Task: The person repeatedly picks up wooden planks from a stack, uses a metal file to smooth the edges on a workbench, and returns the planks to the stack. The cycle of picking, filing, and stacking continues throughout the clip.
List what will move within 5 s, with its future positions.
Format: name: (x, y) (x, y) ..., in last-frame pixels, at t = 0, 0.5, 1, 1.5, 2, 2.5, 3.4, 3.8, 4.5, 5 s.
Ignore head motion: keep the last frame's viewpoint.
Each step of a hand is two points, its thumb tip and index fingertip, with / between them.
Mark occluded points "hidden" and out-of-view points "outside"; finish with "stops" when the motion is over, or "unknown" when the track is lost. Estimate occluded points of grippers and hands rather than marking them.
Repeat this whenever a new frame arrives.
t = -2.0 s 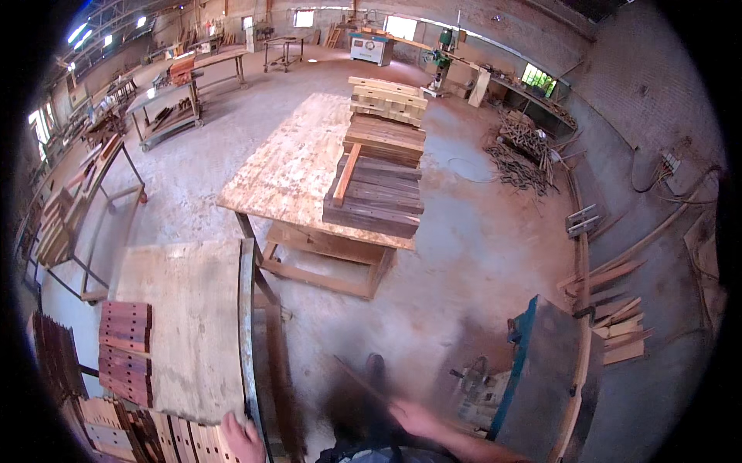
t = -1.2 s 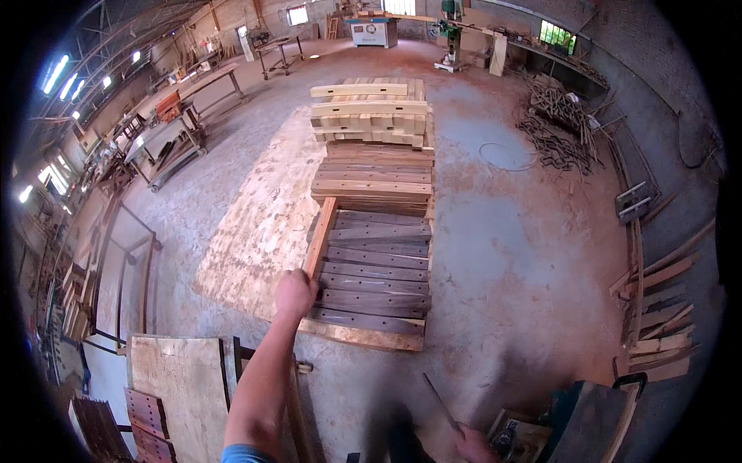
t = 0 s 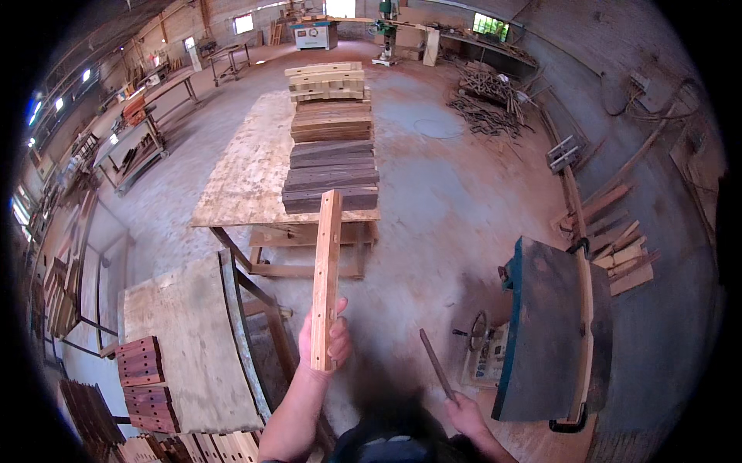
light wooden plank with small holes: (326, 280) (471, 356) (546, 389) (576, 391) (585, 387) (589, 377) (593, 334) (592, 332) (579, 334) (596, 360)
long dark flat stick: (438, 367) (485, 414) (537, 456) outside (540, 461) (545, 450) (563, 406) (565, 403) (541, 423) (559, 426)
left hand: (314, 311)/(344, 302) (428, 368)/(457, 369) (519, 401)/(514, 388) (557, 404)/(557, 396) (555, 388)/(550, 375) (560, 377)/(553, 364) (565, 335)/(556, 331) (564, 339)/(557, 327) (549, 355)/(550, 353) (551, 401)/(561, 382)
right hand: (446, 400)/(447, 395) (486, 448)/(486, 443) outside outside outside outside (558, 436)/(558, 431) (562, 434)/(559, 430) (541, 454)/(538, 447) (549, 461)/(546, 456)

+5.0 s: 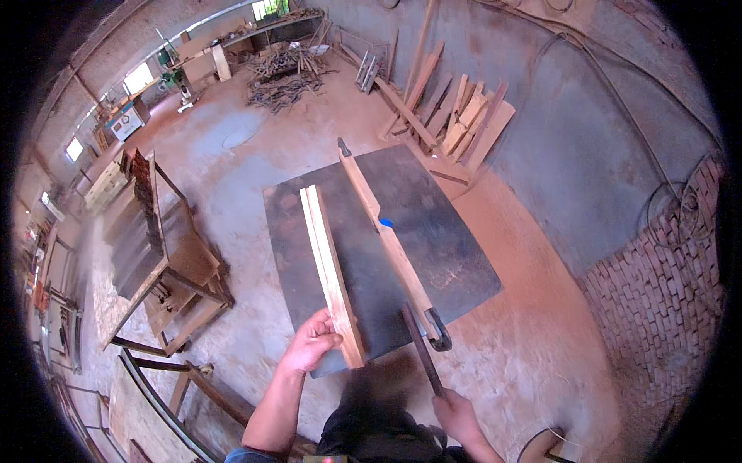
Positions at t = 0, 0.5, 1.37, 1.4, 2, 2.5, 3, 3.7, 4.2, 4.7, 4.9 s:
light wooden plank with small holes: (330, 275) (318, 292) (320, 294) (320, 294) (323, 283) (334, 310) (348, 320) (356, 341) (362, 333) (382, 310) (390, 306)
long dark flat stick: (422, 352) (415, 362) (411, 363) (410, 363) (416, 370) (419, 371) (422, 378) (431, 364) (442, 364) (454, 380) (454, 385)
left hand: (339, 341)/(346, 312) (333, 359)/(338, 329) (334, 362)/(335, 330) (335, 361)/(334, 330) (338, 353)/(323, 326) (334, 352)/(339, 334) (331, 358)/(349, 345) (323, 378)/(356, 367) (344, 356)/(362, 358) (376, 331)/(384, 325) (392, 324)/(388, 312)
right hand: (434, 400)/(435, 393) (429, 409)/(431, 406) (425, 409)/(427, 406) (426, 409)/(427, 406) (430, 412)/(430, 410) (433, 415)/(435, 415) (433, 419)/(435, 413) (434, 392)/(437, 376) (450, 405)/(449, 396) (460, 423)/(458, 417) (459, 430)/(459, 423)

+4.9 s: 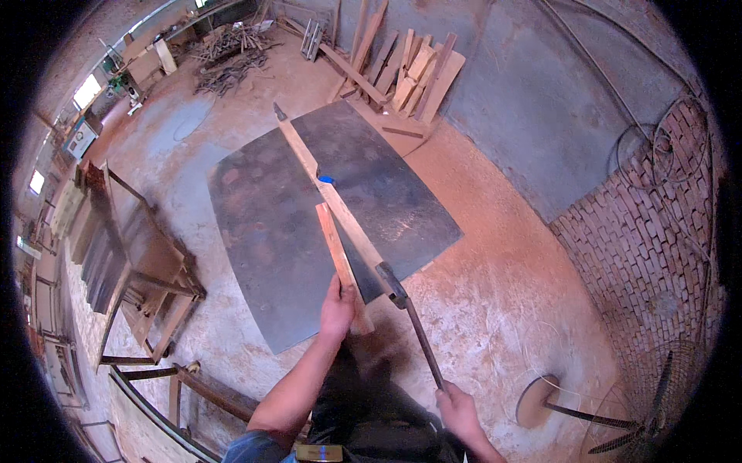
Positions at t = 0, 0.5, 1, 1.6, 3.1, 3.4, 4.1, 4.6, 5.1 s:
light wooden plank with small holes: (343, 267) (352, 255) (350, 253) (348, 250) (267, 261) (331, 255) (346, 262) (350, 254) (347, 244)
long dark flat stick: (425, 345) (418, 362) (413, 355) (421, 353) (449, 357) (467, 356) (439, 361) (414, 356) (410, 345)
left hand: (348, 286)/(343, 275) (357, 270)/(347, 262) (359, 263)/(341, 247) (363, 277)/(351, 268) (257, 263)/(284, 257) (303, 274)/(307, 258) (352, 271)/(339, 261) (350, 258)/(338, 246) (349, 253)/(337, 249)
right hand: (439, 393)/(438, 386) (439, 406)/(441, 391) (433, 397)/(436, 382) (441, 395)/(443, 383) (462, 398)/(463, 387) (476, 397)/(478, 385) (456, 406)/(455, 389) (438, 401)/(438, 385) (432, 389)/(432, 373)

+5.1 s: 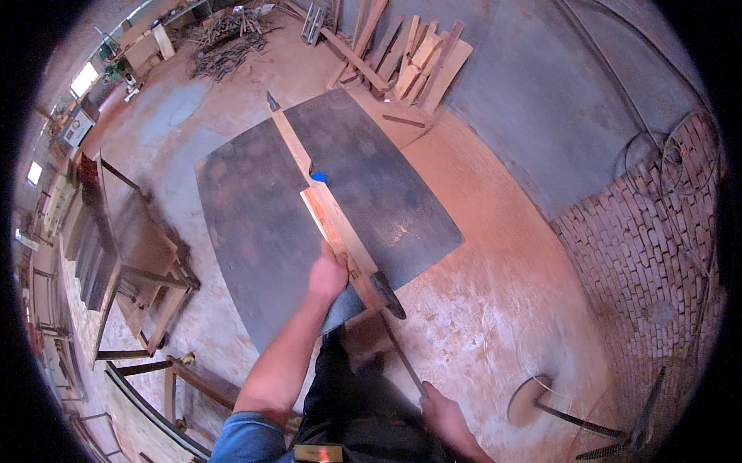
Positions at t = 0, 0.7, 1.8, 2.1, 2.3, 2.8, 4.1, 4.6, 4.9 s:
light wooden plank with small holes: (340, 247) (325, 221) (292, 157) (282, 135) (276, 140) (210, 225) (154, 434) (175, 462) outside
long dark flat stick: (402, 354) (385, 326) (333, 234) (311, 205) (299, 223) (328, 289) hidden (124, 390) (134, 371)
cigarette: hidden hidden hidden hidden hidden hidden hidden (175, 438) (182, 421)
left hand: (342, 254)/(329, 249) (327, 226)/(318, 226) (297, 164)/(290, 164) (296, 152)/(291, 157) (286, 157)/(287, 163) (206, 244)/(223, 238) (163, 444)/(160, 431) outside/(183, 460) outside/(189, 462)
right hand: (423, 400)/(425, 383) (407, 372)/(409, 357) (345, 280)/(352, 269) (324, 244)/(331, 238) (319, 267)/(324, 257) (359, 335)/(361, 330) outside (166, 434)/(171, 429) (173, 414)/(178, 410)

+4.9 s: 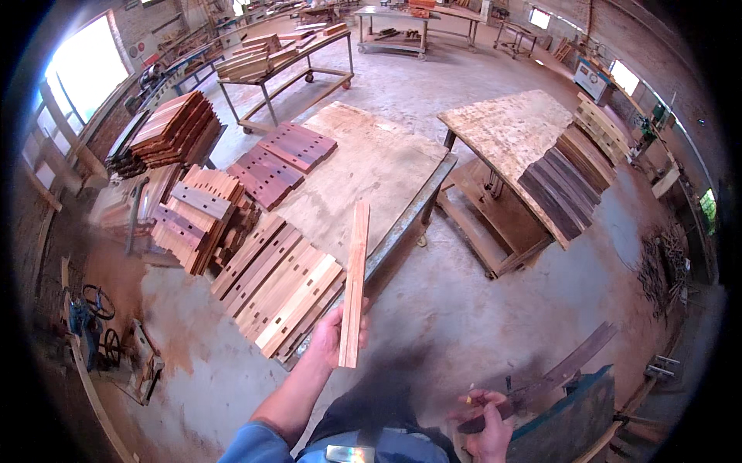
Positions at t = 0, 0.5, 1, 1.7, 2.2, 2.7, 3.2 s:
light wooden plank with small holes: (355, 284) (335, 295) (356, 331) (323, 322) (337, 313) (335, 320) (329, 307)
long dark flat stick: (547, 380) (548, 371) (536, 371) (501, 360) (482, 363) stops
cigarette: (468, 396) (474, 393) (466, 396) (426, 390) (408, 393) (406, 392) (412, 397)
left hand: (343, 305)/(364, 302) (332, 319)/(352, 314) (357, 353)/(364, 356) (301, 343)/(325, 346) (316, 355)/(305, 346) (311, 359)/(302, 345) (305, 346)/(297, 327)
right hand: (488, 404)/(480, 393) (492, 397)/(491, 391) (485, 399)/(482, 394) (446, 392)/(443, 387) (427, 395)/(423, 390) (425, 395)/(421, 390) (432, 397)/(426, 392)

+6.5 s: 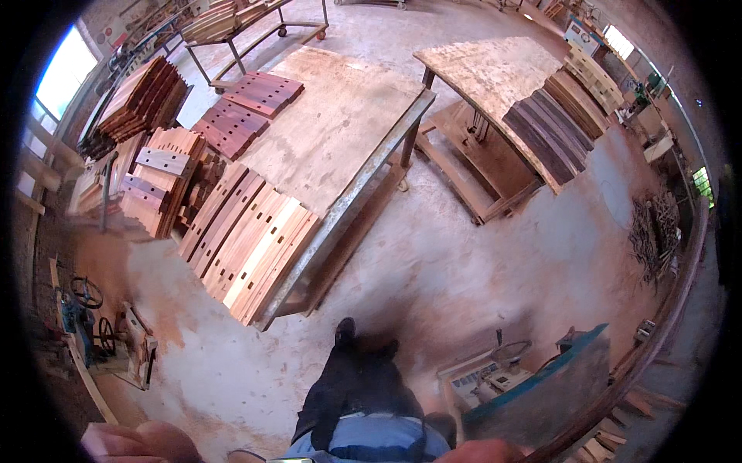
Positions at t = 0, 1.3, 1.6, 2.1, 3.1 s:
long dark flat stick: (659, 336) (604, 331) (583, 298) (546, 238) (550, 254)
cigarette: hidden hidden (417, 133) (400, 190) (446, 190)
right hand: outside (528, 350)/(516, 336) (520, 314)/(511, 304) (508, 268)/(497, 265) (518, 274)/(511, 273)

